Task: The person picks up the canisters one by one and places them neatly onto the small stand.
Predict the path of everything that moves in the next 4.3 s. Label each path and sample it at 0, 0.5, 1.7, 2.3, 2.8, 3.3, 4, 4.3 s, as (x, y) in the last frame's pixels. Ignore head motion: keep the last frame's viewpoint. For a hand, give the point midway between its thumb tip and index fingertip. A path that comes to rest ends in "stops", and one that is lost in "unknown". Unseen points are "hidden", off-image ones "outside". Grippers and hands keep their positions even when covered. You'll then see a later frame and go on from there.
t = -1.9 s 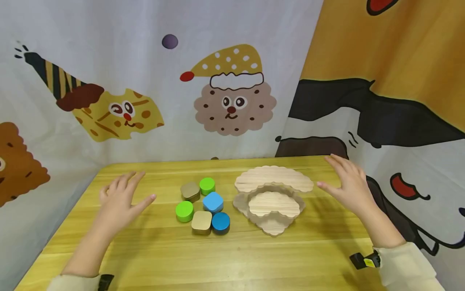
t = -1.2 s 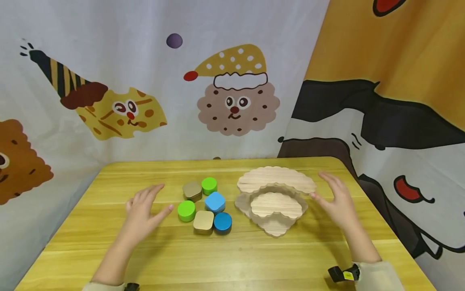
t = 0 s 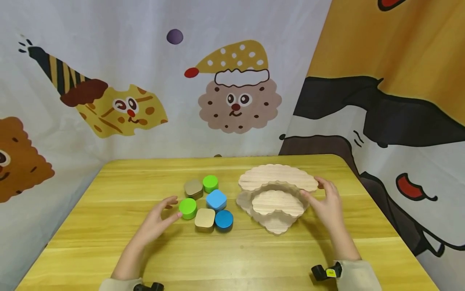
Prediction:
round green canister: (187, 209) (187, 209) (188, 209) (185, 205) (187, 201) (208, 193) (240, 186) (251, 185)
left hand: (180, 206) (185, 209) (188, 208) (185, 205) (186, 200) (206, 192) (240, 184) (252, 182)

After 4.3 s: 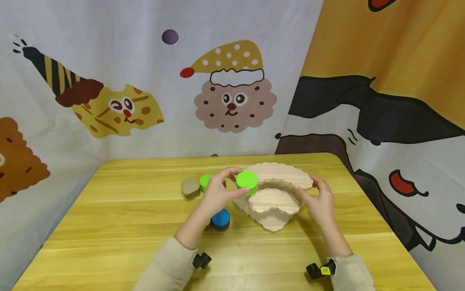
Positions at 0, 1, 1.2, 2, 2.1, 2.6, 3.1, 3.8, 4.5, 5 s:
round green canister: (247, 183) (286, 171) (292, 170) (303, 171) (304, 172) stops
left hand: (248, 180) (287, 168) (293, 167) (305, 169) (306, 170) (308, 172) (307, 170) (301, 168) (275, 182) (243, 190)

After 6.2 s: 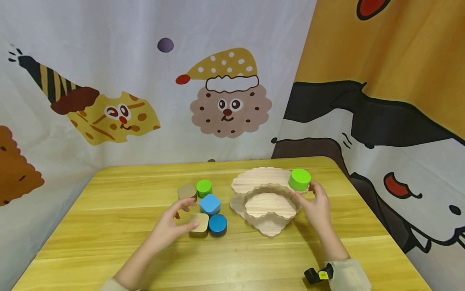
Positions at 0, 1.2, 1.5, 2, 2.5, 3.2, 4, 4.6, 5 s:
square gold canister: (199, 225) (199, 225) (198, 224) (197, 224) (194, 221) (202, 214) (217, 201) (232, 189) (244, 180)
left hand: (198, 212) (198, 224) (198, 223) (197, 223) (194, 220) (203, 213) (219, 200) (234, 187) (245, 178)

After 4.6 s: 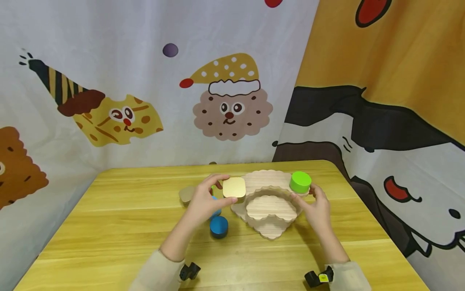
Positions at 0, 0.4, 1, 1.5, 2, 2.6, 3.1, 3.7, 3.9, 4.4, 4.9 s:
square gold canister: (234, 190) (245, 181) (259, 173) (268, 170) (276, 169) (281, 171) stops
left hand: (235, 188) (246, 179) (259, 169) (268, 166) (277, 165) (283, 167) (282, 168) (283, 170) (282, 170) (277, 163) (262, 166)

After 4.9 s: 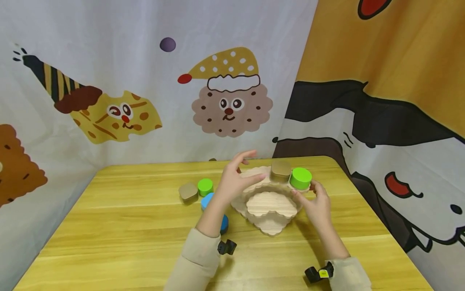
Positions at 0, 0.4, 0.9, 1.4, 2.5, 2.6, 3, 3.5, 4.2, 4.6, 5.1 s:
left hand: (262, 163) (244, 167) (214, 175) (197, 179) (186, 187) (186, 188) (185, 191) (187, 192) (185, 192) (184, 190) (184, 188)

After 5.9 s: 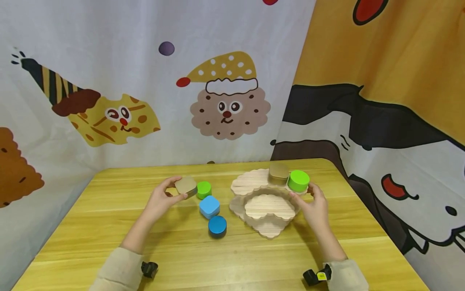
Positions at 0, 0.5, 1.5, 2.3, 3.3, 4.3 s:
square gold canister: (187, 188) (198, 186) (222, 180) (240, 173) (255, 170) (258, 172)
left hand: (185, 186) (196, 185) (221, 178) (240, 170) (254, 167) (258, 169)

